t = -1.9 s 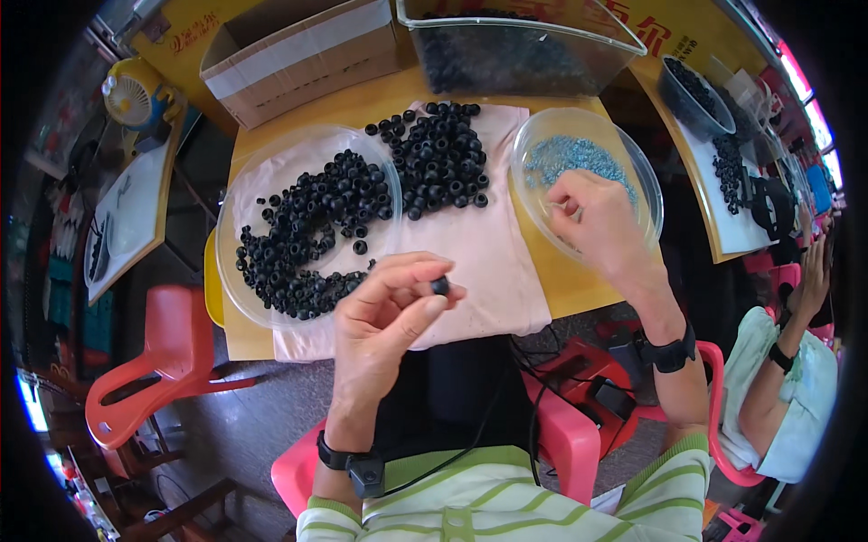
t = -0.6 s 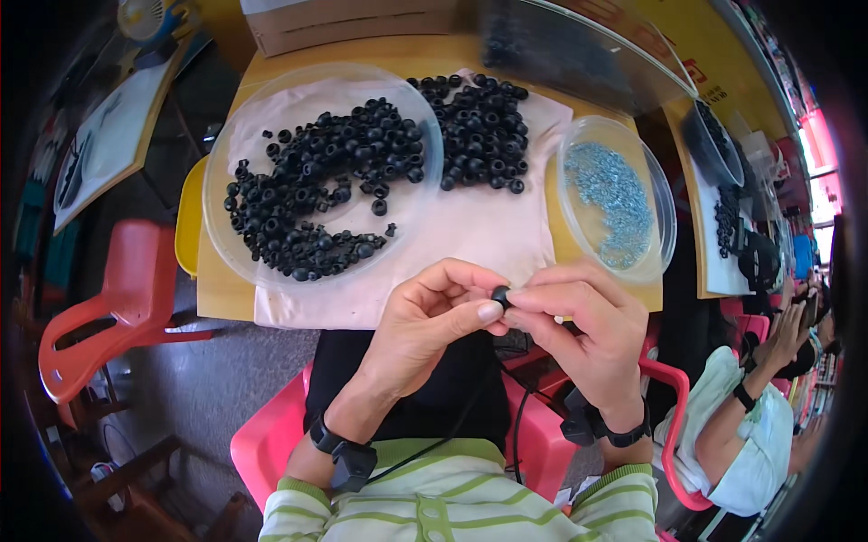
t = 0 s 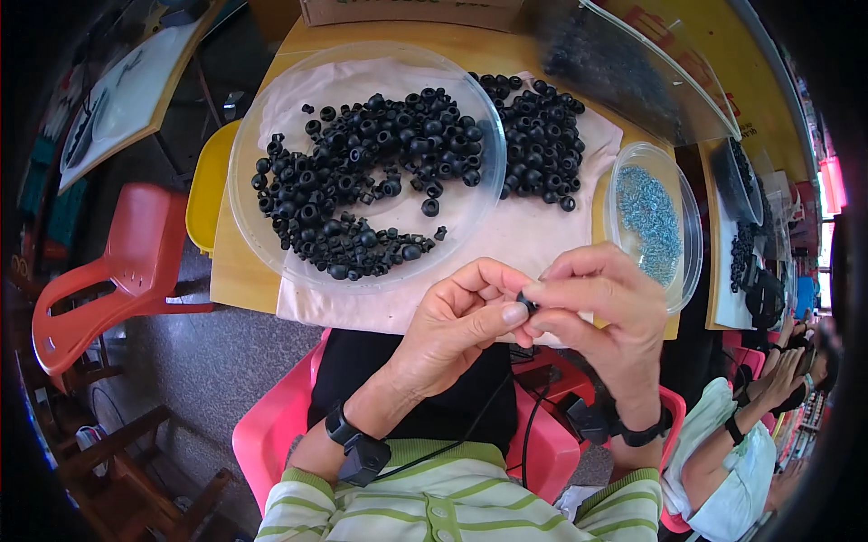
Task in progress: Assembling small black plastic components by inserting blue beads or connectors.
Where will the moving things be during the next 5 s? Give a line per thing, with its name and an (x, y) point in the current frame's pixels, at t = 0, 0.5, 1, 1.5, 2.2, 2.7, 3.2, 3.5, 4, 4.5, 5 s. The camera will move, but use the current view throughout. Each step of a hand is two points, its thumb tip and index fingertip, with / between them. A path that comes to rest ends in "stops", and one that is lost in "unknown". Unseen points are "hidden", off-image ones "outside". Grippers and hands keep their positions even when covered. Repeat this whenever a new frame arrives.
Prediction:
black round cord-lock shell: (526, 304) (528, 301) (530, 308) (521, 282) (514, 287) (523, 288) (527, 291) (528, 293) (529, 301) (702, 57) hidden
black round cord-lock shell: (430, 207) (430, 207) (430, 207) (430, 207) (430, 207) (430, 207) (430, 207) (430, 207) (430, 207) (446, 214) (463, 222)
small black plunger: hidden hidden (423, 214) (570, 265) (536, 267) (560, 268) (546, 286) (541, 287) hidden hidden hidden
left hand: (509, 305)/(523, 285) (510, 306)/(523, 289) (513, 316)/(525, 290) (505, 284)/(522, 249) (500, 291)/(516, 261) (513, 295)/(519, 271) (516, 300)/(522, 277) (515, 301)/(523, 283) (512, 307)/(520, 290) (448, 220)/(453, 200) (413, 213)/(414, 188)
right hand: (540, 314)/(541, 283) (468, 217)/(466, 213) (440, 210)/(438, 201) (573, 278)/(576, 261) (550, 287)/(548, 270) (571, 277)/(567, 261) (556, 295)/(553, 277) (545, 310)/(552, 281) (534, 310)/(547, 294) (700, 71)/(708, 67) (643, 226)/(643, 223)

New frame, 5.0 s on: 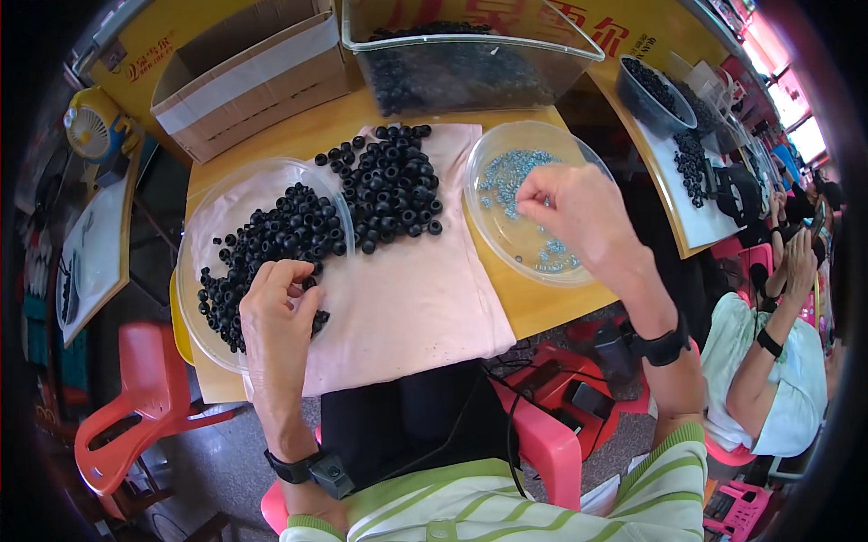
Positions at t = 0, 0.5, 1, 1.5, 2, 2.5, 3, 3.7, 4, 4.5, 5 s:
black round cord-lock shell: (329, 288) (344, 290) (409, 317) stops
left hand: (314, 291)/(306, 272) (350, 304)/(340, 277) (424, 325)/(420, 303) (425, 322)/(421, 304) (417, 315)/(412, 303) (420, 322)/(417, 304) (421, 324)/(420, 307) (418, 320)/(419, 306) (422, 321)/(416, 299) (420, 321)/(416, 306) (413, 317)/(409, 299)
right hand: (530, 206)/(532, 202) (519, 221)/(523, 215) (444, 315)/(445, 309) (443, 310)/(442, 318) (450, 303)/(451, 291) (437, 312)/(444, 310) (439, 315)/(446, 318) (441, 317)/(446, 316) (438, 311)/(442, 316) (439, 314)/(446, 320) (467, 318)/(474, 309)

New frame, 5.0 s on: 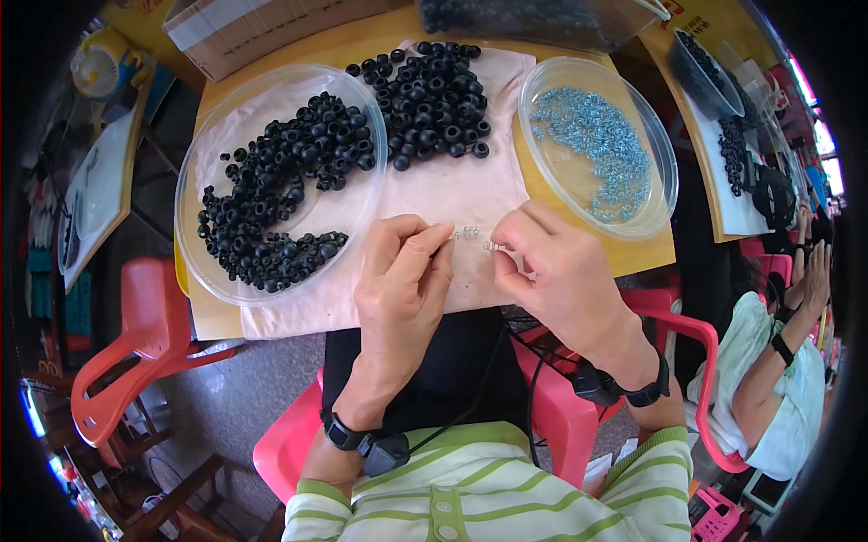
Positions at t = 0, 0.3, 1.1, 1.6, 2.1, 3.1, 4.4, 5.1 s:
black round cord-lock shell: (434, 249) (434, 249) (453, 292) (430, 289) (415, 296) (431, 304) (422, 307) (433, 280)
left hand: (445, 250)/(443, 229) (446, 259)/(449, 220) (445, 305)/(433, 273) (424, 299)/(404, 288) (405, 313)/(409, 276) (419, 316)/(429, 288) (409, 317)/(419, 285) (416, 295)/(420, 263)
right hand: (506, 258)/(516, 248) (499, 257)/(501, 253) (499, 300)/(503, 290) (477, 306)/(446, 276) (355, 181)/(358, 175) (349, 180)/(336, 175) (346, 197)/(333, 179) (471, 267)/(464, 251)

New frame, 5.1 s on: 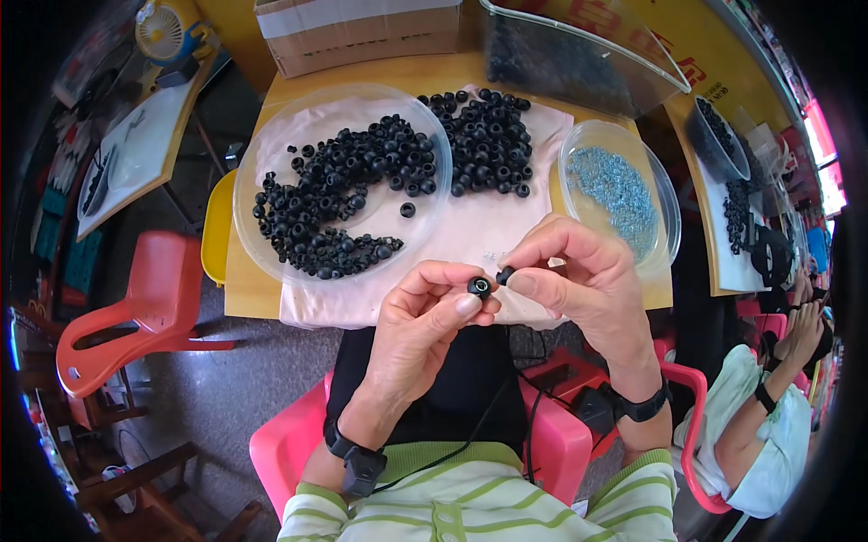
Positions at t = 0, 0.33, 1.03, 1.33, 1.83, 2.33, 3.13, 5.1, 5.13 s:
black round cord-lock shell: (479, 287) (493, 292) (493, 298) (502, 312) (558, 152) hidden hidden hidden hidden
black round cord-lock shell: (407, 210) (407, 210) (407, 210) (407, 210) (407, 211) (408, 211) (455, 285) (468, 308) (468, 309)
small black plunger: (505, 275) (506, 284) (499, 289) (506, 303) hidden hidden hidden hidden hidden
left hand: (464, 298)/(469, 272) (486, 307)/(483, 278) (482, 310)/(483, 288) (483, 323)/(486, 301) (441, 237)/(441, 217) (406, 219)/(403, 206) (458, 297)/(451, 266) (463, 322)/(466, 295) (463, 323)/(464, 296)
right hand: (519, 275)/(512, 263) (522, 284)/(511, 278) (510, 314)/(516, 286) (511, 322)/(518, 300) (568, 171)/(579, 144) (619, 39)/(627, 39) (498, 275)/(493, 263) (472, 283)/(462, 262) (460, 269)/(452, 247)

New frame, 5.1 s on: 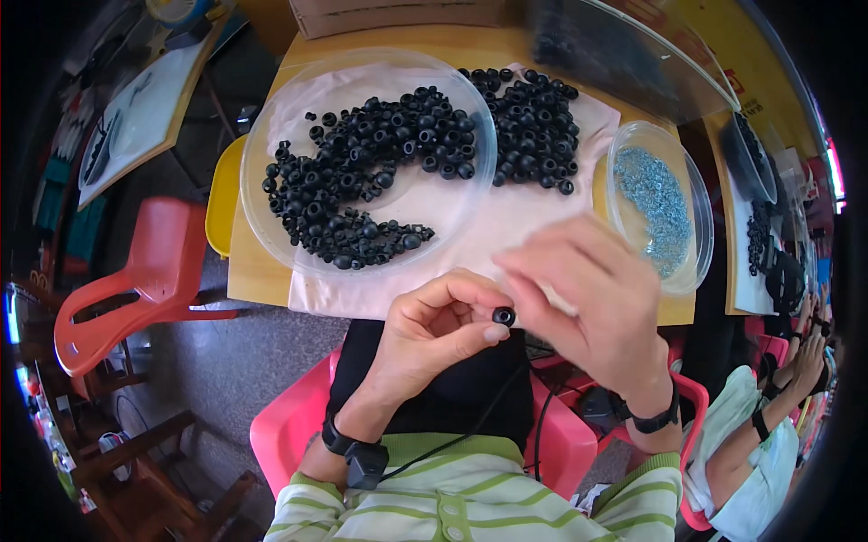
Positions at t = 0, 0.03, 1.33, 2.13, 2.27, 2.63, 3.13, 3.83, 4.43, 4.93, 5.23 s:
black round cord-lock shell: (503, 316) (502, 316) (492, 330) (480, 307) (484, 308) (495, 309) (511, 318) (560, 277) hidden hidden hidden
small black plunger: hidden hidden (501, 242) (502, 260) (502, 287) (510, 300) (514, 303) hidden hidden hidden hidden
left hand: (495, 328)/(500, 299) (494, 329)/(498, 300) (487, 339)/(486, 313) (469, 313)/(472, 289) (473, 317)/(478, 290) (483, 320)/(486, 294) (491, 323)/(496, 310) (506, 305)/(517, 276) (319, 264)/(309, 217) (378, 254)/(383, 212) (400, 208)/(401, 186)
right hand: (512, 291)/(508, 269) (501, 274)/(497, 251) (519, 254)/(524, 240) (518, 272)/(517, 257) (520, 291)/(514, 277) (527, 304)/(522, 293) (525, 331)/(531, 299) (578, 284)/(578, 255) (679, 28)/(691, 31) (626, 217)/(633, 194) (588, 259)/(592, 242)

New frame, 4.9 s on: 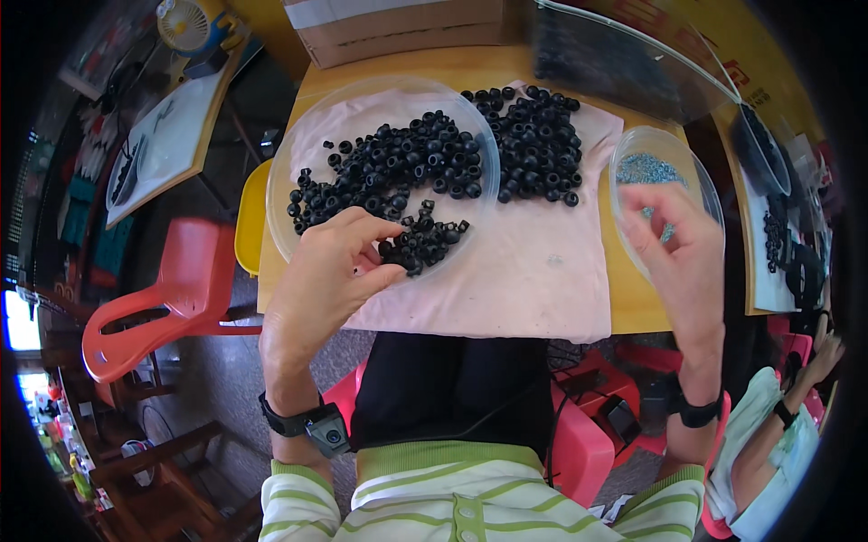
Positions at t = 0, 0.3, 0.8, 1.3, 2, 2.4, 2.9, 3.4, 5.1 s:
black round cord-lock shell: hidden hidden hidden hidden (519, 297) (507, 320) (511, 331) (513, 329) (513, 318)
tangle of small metal springs: (555, 260) (555, 260) (555, 260) hidden hidden (553, 307) (546, 325) (527, 336) hidden
left hand: (396, 271)/(400, 232) (414, 228)/(415, 208) (424, 232)/(432, 216) (424, 229)/(431, 208) (512, 322)/(511, 280) (493, 332)/(499, 301) (497, 349)/(502, 323) (504, 342)/(518, 303) (500, 327)/(519, 302)
right hand: (626, 224)/(632, 202) (593, 268)/(596, 251) (564, 269)/(562, 256) (561, 267)/(562, 259) (575, 276)/(573, 257) (565, 319)/(567, 302) (551, 342)/(559, 321) (536, 349)/(543, 330) (429, 210)/(431, 200)

